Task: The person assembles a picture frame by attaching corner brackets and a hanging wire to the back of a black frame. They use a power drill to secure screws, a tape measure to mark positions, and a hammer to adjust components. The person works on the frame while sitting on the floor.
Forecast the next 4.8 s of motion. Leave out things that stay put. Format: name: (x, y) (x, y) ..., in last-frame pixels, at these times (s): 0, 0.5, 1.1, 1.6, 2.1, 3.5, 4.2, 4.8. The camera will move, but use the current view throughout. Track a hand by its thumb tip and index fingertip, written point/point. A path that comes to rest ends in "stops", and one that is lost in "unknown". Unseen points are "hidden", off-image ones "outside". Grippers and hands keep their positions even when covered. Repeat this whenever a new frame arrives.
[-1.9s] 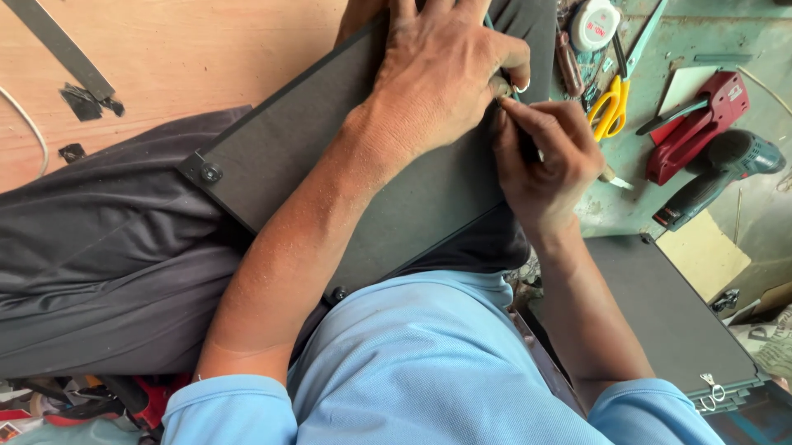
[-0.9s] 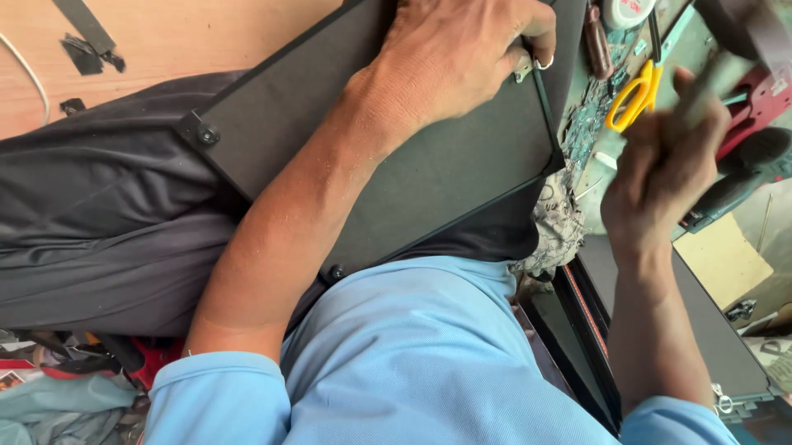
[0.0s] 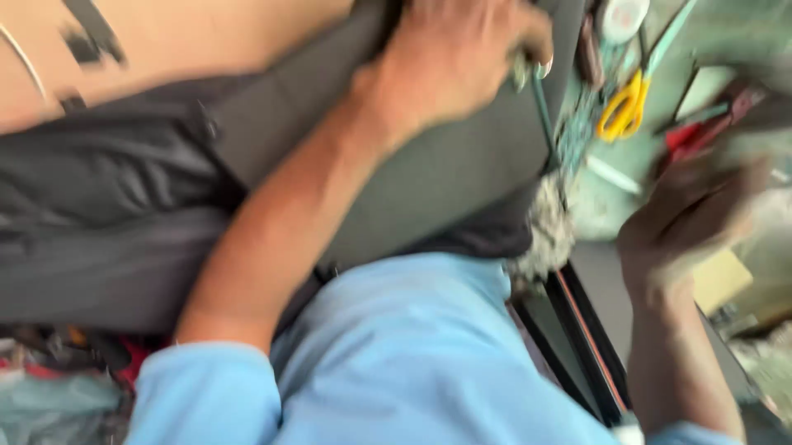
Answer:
black picture frame: (377, 124) (365, 135) (378, 142) (359, 165) (356, 126) (364, 157) (368, 157) (412, 154)
wooden-handled hammer: (718, 138) (544, 164) (555, 202) stops
dark teal cordless drill: (731, 162) (731, 162) (731, 162) (758, 220) (745, 122) (629, 192) (648, 196) outside
metal ring hanger: (532, 69) (517, 81) (534, 80) (507, 121) (521, 60) hidden (530, 102) (555, 99)
left hand: (515, 76)/(531, 63) (510, 81)/(521, 75) (518, 75)/(532, 72) (491, 90)/(497, 93) (497, 67)/(508, 72) (498, 77)/(507, 71) (515, 80)/(528, 81) (526, 124)/(554, 98)
right hand: (620, 142)/(630, 108) (540, 174)/(546, 137) (724, 196)/(791, 180) (721, 197)/(745, 173) outside (636, 227)/(643, 189) (629, 232)/(635, 174) (742, 188)/(781, 190)

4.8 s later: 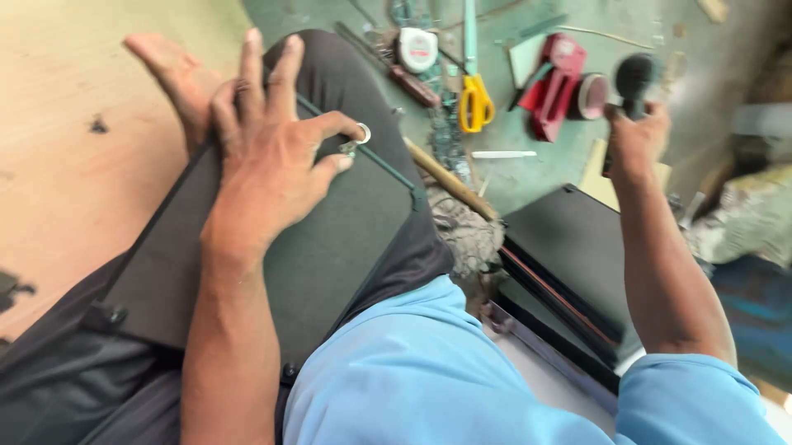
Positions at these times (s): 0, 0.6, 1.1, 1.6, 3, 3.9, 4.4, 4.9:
black picture frame: (260, 241) (281, 239) (281, 230) (287, 251) (278, 189) (271, 256) (226, 245) (244, 258)
wooden-handled hammer: (448, 180) (448, 180) (448, 180) (448, 180) (448, 180) (435, 179) (470, 146) (420, 166)
dark teal cordless drill: (635, 89) (600, 100) (586, 121) stops
metal ring hanger: (356, 138) (360, 141) (363, 142) (363, 151) (340, 181) (352, 153) (323, 151) (330, 161)
left hand: (347, 168)/(354, 139) (354, 165)/(361, 143) (356, 162)/(364, 144) (356, 169)/(364, 143) (303, 191)/(305, 176) (326, 170)/(334, 161) (317, 150)/(325, 148) (321, 157)/(328, 155)
right hand: (600, 107)/(632, 94) (569, 120)/(609, 104) (512, 53)/(509, 44) unknown

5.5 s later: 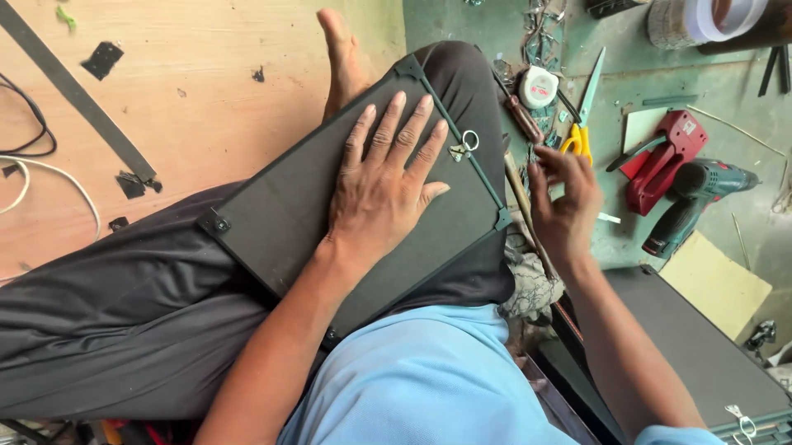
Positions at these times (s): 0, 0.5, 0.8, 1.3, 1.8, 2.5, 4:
left hand: (445, 188)/(444, 123) (448, 187)/(438, 107) (447, 189)/(437, 113) (440, 185)/(430, 112) (445, 188)/(434, 112) (455, 188)/(436, 104) (454, 183)/(432, 102)
right hand: (527, 171)/(535, 152) (457, 156)/(457, 145) (541, 49)/(542, 41) (489, 15)/(498, 5) (486, 10)/(493, 1) (491, 147)/(496, 148) (518, 191)/(520, 168)

